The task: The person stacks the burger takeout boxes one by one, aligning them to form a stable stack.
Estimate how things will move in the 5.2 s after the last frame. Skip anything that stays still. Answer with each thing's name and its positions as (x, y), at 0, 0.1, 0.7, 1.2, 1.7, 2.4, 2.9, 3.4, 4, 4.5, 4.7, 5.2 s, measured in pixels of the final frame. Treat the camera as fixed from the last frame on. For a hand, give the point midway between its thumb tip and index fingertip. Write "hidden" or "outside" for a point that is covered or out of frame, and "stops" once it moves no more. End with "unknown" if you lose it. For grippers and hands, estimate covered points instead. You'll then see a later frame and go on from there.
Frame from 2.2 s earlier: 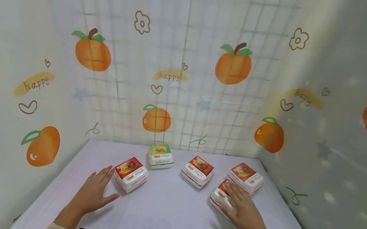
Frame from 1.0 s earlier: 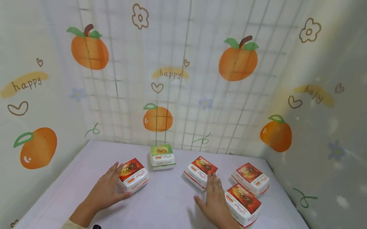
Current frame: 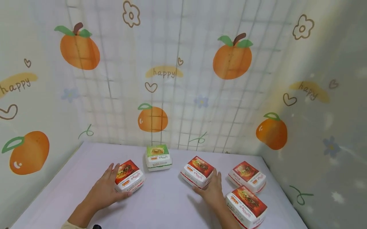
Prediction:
red and white burger box: (128, 177) (129, 177) (128, 175) (126, 173) (128, 174) (135, 174) (145, 171) (163, 173) (170, 181) (174, 182) (175, 182) (177, 182)
red and white burger box: (197, 172) (198, 172) (196, 174) (189, 176) (182, 183) (176, 189) (175, 196) (176, 205) stops
left hand: (139, 174) (140, 173) (138, 173) (135, 172) (136, 170) (142, 171) (151, 168) (168, 168) (174, 174) (178, 175) (179, 178) (181, 179)
right hand: (215, 173) (216, 174) (215, 174) (208, 175) (203, 178) (198, 183) (194, 186) (199, 180) (198, 179) (199, 179) (201, 180) (204, 178)

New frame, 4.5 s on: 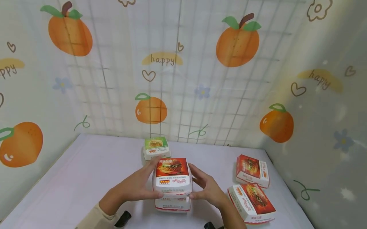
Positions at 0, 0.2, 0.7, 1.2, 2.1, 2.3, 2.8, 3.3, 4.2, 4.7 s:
right hand: (199, 175) (201, 176) (204, 173) (204, 172) (202, 170) (202, 171) (203, 170) (205, 167) (199, 166) (203, 167)

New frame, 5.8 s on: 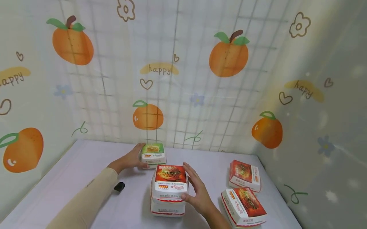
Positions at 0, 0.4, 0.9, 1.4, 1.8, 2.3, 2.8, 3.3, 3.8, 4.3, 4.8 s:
green and white burger box: (154, 155) (153, 154) (154, 154) (152, 154) (151, 152) (149, 145) (149, 141) (152, 139) (156, 140) (160, 144) (169, 149)
left hand: (161, 152) (160, 152) (160, 152) (158, 151) (158, 150) (156, 144) (156, 139) (158, 137) (162, 138) (166, 140) (173, 144)

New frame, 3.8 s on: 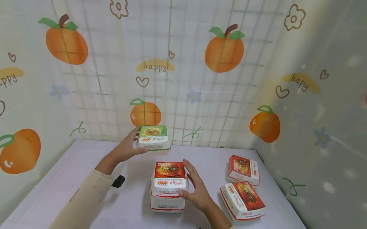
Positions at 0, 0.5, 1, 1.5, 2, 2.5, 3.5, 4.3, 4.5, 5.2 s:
red and white burger box: (169, 180) (169, 180) (169, 181) (170, 183) (169, 183) (169, 186) stops
green and white burger box: (154, 138) (158, 141) (167, 146) (171, 153) (171, 154) (172, 157) (172, 160) stops
left hand: (160, 136) (164, 138) (171, 141) (175, 147) (174, 148) (174, 151) (173, 155) (171, 156) unknown
right hand: (191, 171) (194, 170) (195, 169) (196, 168) (197, 166) stops

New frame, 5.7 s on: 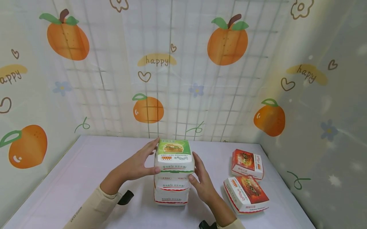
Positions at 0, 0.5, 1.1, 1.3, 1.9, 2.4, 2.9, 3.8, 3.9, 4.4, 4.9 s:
red and white burger box: (246, 194) (246, 194) (246, 194) (246, 194) (246, 194) (242, 196) (239, 197) (222, 186) (223, 184) (228, 165) (218, 144)
right hand: (201, 159) (201, 160) (201, 160) (202, 159) (222, 159) (254, 179) (253, 193) (237, 183) (237, 181) (245, 164) (235, 145)

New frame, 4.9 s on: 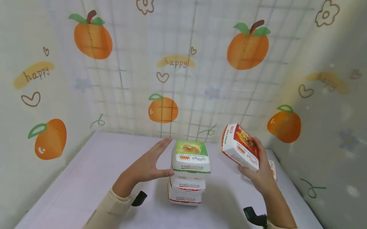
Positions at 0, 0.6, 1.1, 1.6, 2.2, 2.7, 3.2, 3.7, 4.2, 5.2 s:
green and white burger box: (191, 158) (191, 158) (191, 158) (191, 159) (192, 164) stops
red and white burger box: (241, 148) (235, 137) (220, 131) (210, 134) (201, 138) (198, 136) (198, 137) stops
right hand: (253, 149) (253, 138) (235, 133) (226, 134) (219, 136) (216, 136) (215, 136) (215, 137) (216, 139) (217, 141)

